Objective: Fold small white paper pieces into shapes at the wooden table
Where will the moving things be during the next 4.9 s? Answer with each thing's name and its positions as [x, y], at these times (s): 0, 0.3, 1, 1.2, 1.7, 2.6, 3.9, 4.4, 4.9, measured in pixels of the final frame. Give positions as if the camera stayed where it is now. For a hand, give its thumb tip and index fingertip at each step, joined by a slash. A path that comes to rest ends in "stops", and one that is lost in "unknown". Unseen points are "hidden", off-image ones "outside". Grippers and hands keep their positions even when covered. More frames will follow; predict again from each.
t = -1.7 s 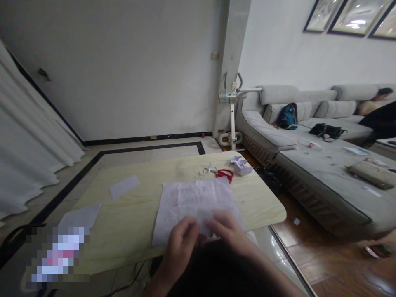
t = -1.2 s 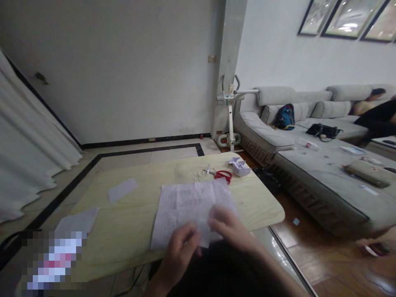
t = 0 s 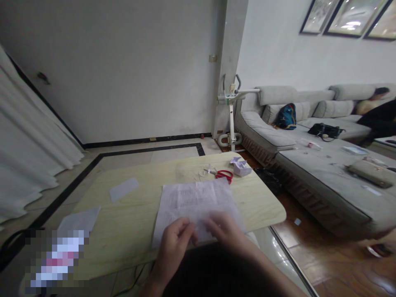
left hand: [194, 222]/[192, 237] [194, 222]/[192, 236] [194, 222]/[192, 235] [193, 223]/[193, 236] [192, 227]/[190, 239] [197, 231]/[194, 241] [191, 219]/[196, 227] [201, 223]/[202, 222] [204, 226]/[207, 222]
right hand: [202, 220]/[209, 234] [203, 221]/[210, 235] [203, 220]/[201, 212] [203, 223]/[200, 212] [201, 224]/[203, 228] [204, 219]/[208, 225] [201, 234]/[196, 224] [206, 224]/[198, 219] [202, 220]/[201, 223]

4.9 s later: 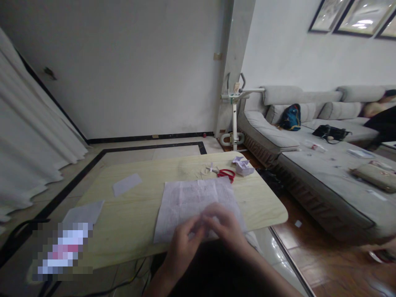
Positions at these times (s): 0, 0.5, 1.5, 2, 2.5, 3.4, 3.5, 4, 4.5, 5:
left hand: [205, 223]/[209, 220] [204, 223]/[206, 222] [204, 227]/[207, 225] [204, 225]/[207, 224] [203, 223]/[206, 230] [204, 223]/[207, 228] [204, 223]/[207, 228] [202, 223]/[205, 227] [202, 223]/[204, 226] [202, 223]/[204, 231]

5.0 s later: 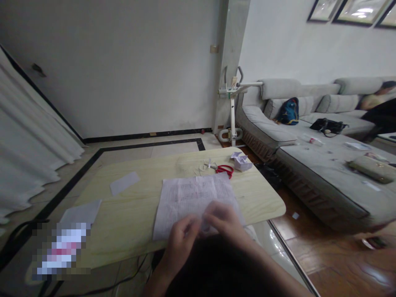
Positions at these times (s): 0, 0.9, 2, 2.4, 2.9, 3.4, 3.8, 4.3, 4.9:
small white paper piece: [203, 222] [203, 224] [206, 227] [203, 227] [201, 229] [199, 229] [197, 227] [198, 229] [201, 236]
left hand: [201, 219]/[203, 227] [201, 220]/[201, 235] [200, 225]/[197, 242] [198, 225]/[196, 240] [193, 225]/[194, 226] [191, 224]/[190, 222] [192, 224]/[190, 221] [193, 224]/[192, 223] [193, 225]/[194, 223]
right hand: [203, 215]/[208, 220] [203, 215]/[209, 221] [203, 216]/[210, 223] [203, 222]/[203, 225] [201, 227]/[205, 232] [200, 229]/[211, 237] [199, 229]/[209, 237] [197, 231]/[207, 238] [197, 233]/[204, 240]

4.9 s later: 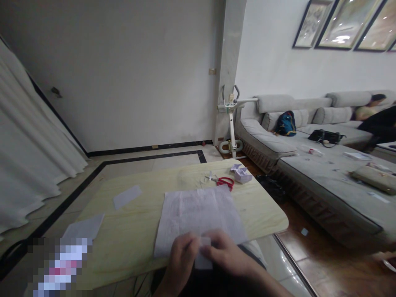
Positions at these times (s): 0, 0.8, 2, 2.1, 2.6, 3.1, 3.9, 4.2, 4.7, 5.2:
small white paper piece: [204, 252] [200, 246] [207, 232] [207, 231] [201, 233] [207, 236] [202, 231] [203, 230] [205, 233] [206, 235]
left hand: [195, 240]/[196, 239] [192, 237]/[189, 235] [198, 227]/[201, 234] [199, 228]/[201, 233] [196, 229]/[199, 226] [201, 230]/[203, 225] [203, 232]/[202, 225] [201, 230]/[202, 227] [203, 230]/[203, 232] [204, 231]/[206, 236]
right hand: [199, 248]/[207, 257] [201, 240]/[213, 250] [205, 234]/[200, 226] [204, 234]/[200, 227] [201, 231]/[204, 231] [203, 235]/[198, 238] [203, 227]/[204, 231] stops

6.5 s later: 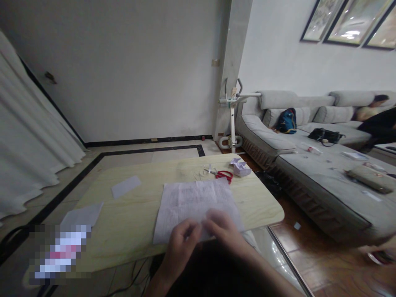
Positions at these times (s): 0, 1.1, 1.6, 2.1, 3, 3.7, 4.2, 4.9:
small white paper piece: [203, 229] [202, 226] [203, 227] [201, 229] [199, 226] [200, 235] [197, 237] [199, 247]
left hand: [200, 224]/[199, 237] [199, 225]/[197, 237] [197, 222]/[197, 237] [196, 221]/[195, 236] [195, 220]/[195, 229] [195, 232]/[193, 239] [191, 230]/[190, 240] [194, 234]/[192, 240]
right hand: [202, 220]/[208, 228] [204, 219]/[206, 229] [204, 217]/[208, 230] [201, 223]/[209, 231] [202, 220]/[208, 232] [202, 232]/[203, 240] [200, 230]/[206, 243] [198, 237]/[206, 249]

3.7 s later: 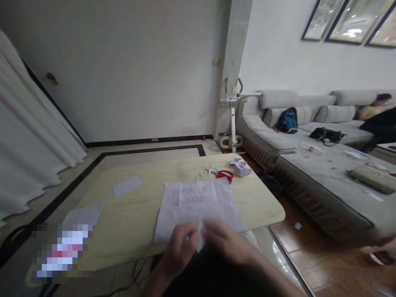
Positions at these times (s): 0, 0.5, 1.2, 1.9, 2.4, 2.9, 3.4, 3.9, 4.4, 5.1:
small white paper piece: [200, 235] [198, 236] [200, 246] [199, 237] [200, 233] [199, 230] [200, 229] [200, 228] stops
left hand: [195, 232]/[194, 239] [192, 230]/[191, 240] [195, 234]/[193, 240] [187, 229]/[190, 229] [185, 228]/[188, 235] [186, 225]/[186, 240] [189, 223]/[186, 241] [190, 224]/[185, 240] [191, 224]/[185, 240] [191, 221]/[187, 237]
right hand: [203, 232]/[203, 240] [201, 230]/[207, 242] [199, 237]/[206, 249] [198, 245]/[197, 252] [195, 246]/[196, 248] [196, 239]/[200, 253] [200, 238]/[204, 249] [199, 238]/[204, 246] [203, 233]/[208, 241] [204, 222]/[209, 225]

